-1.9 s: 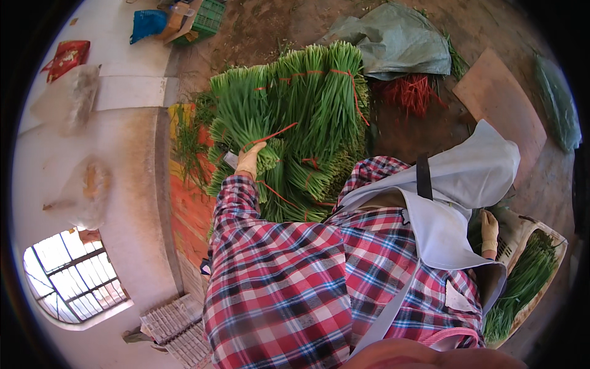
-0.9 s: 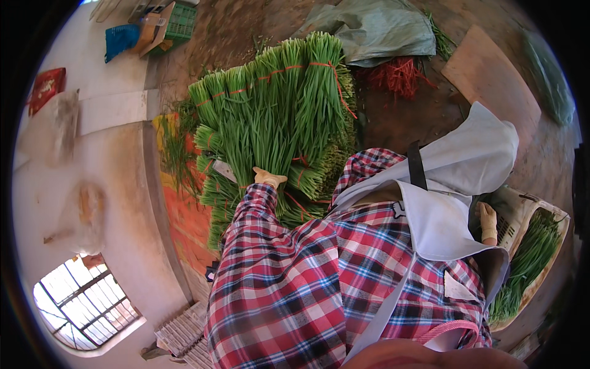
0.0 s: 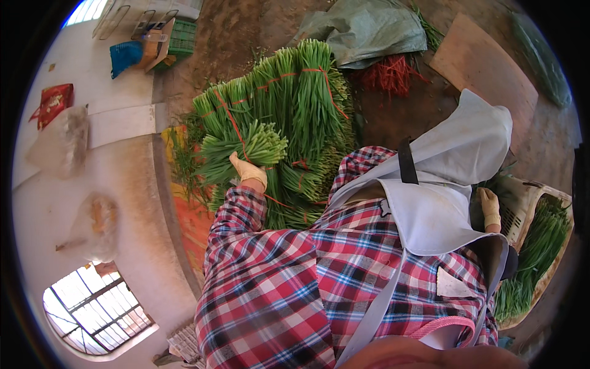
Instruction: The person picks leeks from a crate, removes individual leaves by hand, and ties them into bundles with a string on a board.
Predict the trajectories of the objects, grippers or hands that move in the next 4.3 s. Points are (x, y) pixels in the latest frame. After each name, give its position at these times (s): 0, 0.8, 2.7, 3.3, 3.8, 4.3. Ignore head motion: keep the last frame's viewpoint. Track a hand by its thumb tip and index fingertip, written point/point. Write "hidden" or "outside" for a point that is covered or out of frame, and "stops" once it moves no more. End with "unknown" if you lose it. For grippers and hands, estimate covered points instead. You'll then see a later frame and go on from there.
leek bundle tied with red string: (242, 148) (259, 148) hidden hidden hidden hidden
red string: hidden hidden hidden (549, 110) (532, 104) (531, 101)
left hand: (233, 152)/(243, 153) (282, 165)/(275, 138) (427, 99)/(429, 100) (544, 108)/(545, 110) (544, 115)/(550, 112) (571, 221)/(569, 217)
right hand: (481, 188)/(478, 188) (477, 191)/(474, 191) (492, 209)/(490, 212) (515, 226)/(512, 225) (535, 278)/(536, 273) unknown

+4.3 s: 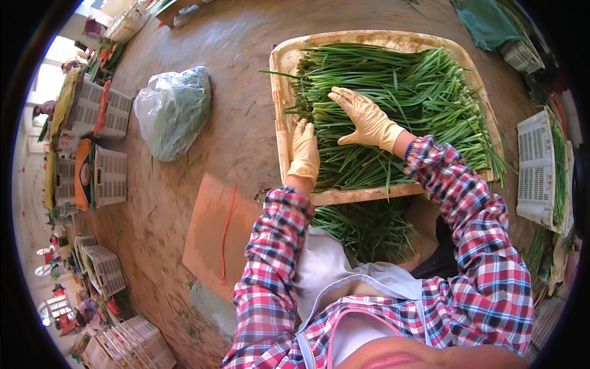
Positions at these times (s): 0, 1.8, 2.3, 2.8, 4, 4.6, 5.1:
large loose bunch of leeks: (336, 120) (357, 111) (359, 114) (384, 93) (262, 302) (250, 353) (302, 363)
left hand: (308, 123)/(307, 119) (297, 114)/(301, 101) (373, 123)/(357, 97) (358, 133)/(340, 101) outside outside outside
right hand: (341, 137)/(332, 96) (351, 102)/(345, 82) (357, 118)/(336, 87) (377, 82)/(368, 67) outside outside outside

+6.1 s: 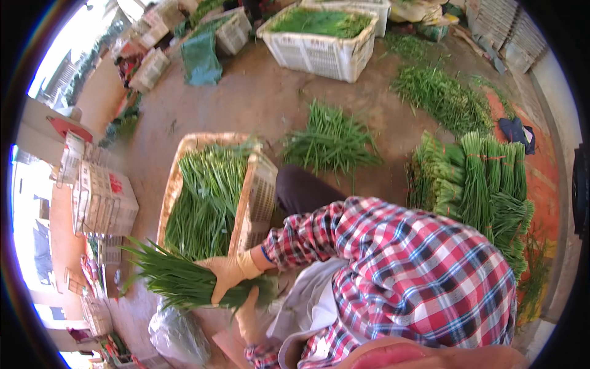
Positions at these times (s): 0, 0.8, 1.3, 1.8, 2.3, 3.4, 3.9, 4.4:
large loose bunch of leeks: (198, 281) (263, 274) (261, 280) (248, 291) (250, 318) (268, 358) (271, 363) (275, 358)
left hand: (255, 293)/(248, 286) (277, 268)/(271, 264) (269, 277)/(265, 275) (270, 289)/(268, 286) (286, 323)/(284, 318) (305, 363)/(296, 359) (303, 363)/(296, 359) (308, 358)/(297, 353)
right hand: (216, 305)/(184, 282) (273, 279)/(269, 272) (269, 285)/(259, 279) (253, 295)/(247, 290) (313, 351)/(304, 356) (226, 321)/(228, 330) (235, 302)/(228, 298) (259, 343)/(257, 344)

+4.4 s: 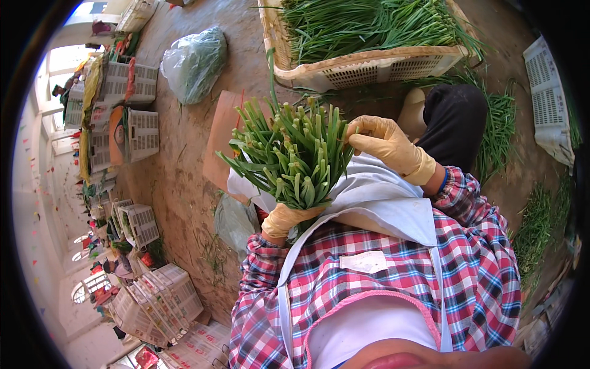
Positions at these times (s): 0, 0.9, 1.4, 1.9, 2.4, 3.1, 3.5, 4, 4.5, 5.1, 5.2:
large loose bunch of leeks: (295, 161) (282, 171) (282, 171) (272, 169) (278, 170) (276, 166) (273, 168) (277, 167) (282, 168) stops
small handful of leek leaves: hidden (383, 117) (377, 120) (410, 96) (368, 143) (355, 150) (420, 133) (373, 151) (395, 150) (371, 157) (371, 158)
left hand: (321, 199)/(322, 184) (326, 203)/(324, 194) (329, 206)/(324, 187) (318, 211)/(313, 192) (320, 213)/(316, 191) (317, 218)/(319, 192) (313, 215)/(313, 188) (316, 216)/(318, 194) (335, 218)/(328, 199) (336, 216)/(330, 192) (336, 215)/(330, 191)
right hand: (352, 139)/(342, 137) (365, 105)/(350, 104) (355, 119)/(341, 117) (385, 59)/(373, 58) (333, 114)/(324, 119) (333, 170)/(326, 161) (410, 125)/(397, 119) (350, 129)/(336, 131) (367, 119)/(356, 122) (333, 131)/(327, 129) (332, 131)/(325, 129)

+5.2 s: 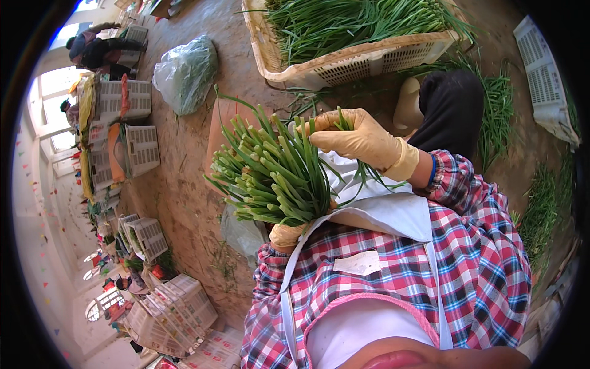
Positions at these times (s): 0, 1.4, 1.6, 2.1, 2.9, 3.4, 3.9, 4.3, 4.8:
large loose bunch of leeks: (277, 177) (259, 183) (269, 176) (283, 169) (278, 211) (272, 217) (259, 213) (262, 206) (233, 175)
small handful of leek leaves: (358, 161) (375, 131) (405, 119) (335, 155) (349, 204) (355, 190) (343, 200) (352, 193) (348, 153)
left hand: (331, 219)/(324, 195) (320, 215)/(311, 187) (324, 214)/(322, 197) (329, 210)/(328, 188) (314, 265)/(308, 231) (315, 269)/(312, 238) (305, 266)/(304, 242) (306, 261)/(307, 236) (291, 204)/(274, 169)
right hand: (315, 138)/(309, 136) (402, 42)/(395, 62) (375, 48)/(372, 52) (302, 136)/(295, 140) (308, 160)/(300, 149) (340, 128)/(328, 120) (297, 144)/(287, 131) (343, 38)/(326, 28) (319, 146)/(302, 111)

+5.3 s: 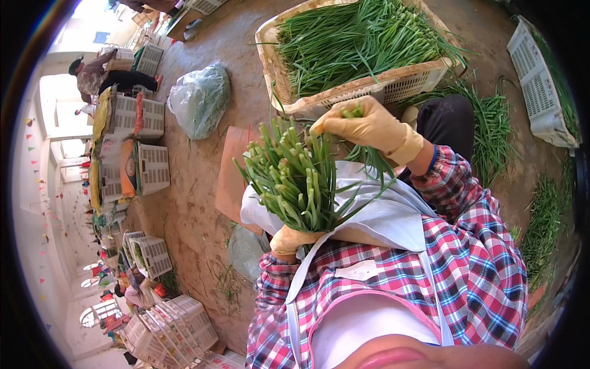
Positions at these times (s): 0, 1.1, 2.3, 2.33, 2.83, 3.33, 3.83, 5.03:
large loose bunch of leeks: (295, 183) (297, 185) (286, 189) (287, 189) (291, 190) (280, 191) (274, 193) (286, 195)
small handful of leek leaves: (371, 155) (421, 128) (398, 126) (395, 131) (364, 175) (358, 151) (389, 150) (350, 178)
left hand: (329, 228)/(330, 204) (322, 235)/(327, 201) (315, 228)/(315, 212) (314, 226)/(316, 212) (328, 229)/(331, 209) (322, 226)/(321, 209) (306, 236)/(314, 213) (316, 233)/(320, 196)
right hand: (339, 119)/(327, 117) (390, 91)/(376, 75) (414, 38)/(400, 52) (394, 58)/(385, 70) (319, 152)/(320, 156) (364, 88)/(357, 105) (354, 110)/(347, 112) (312, 164)/(303, 159)

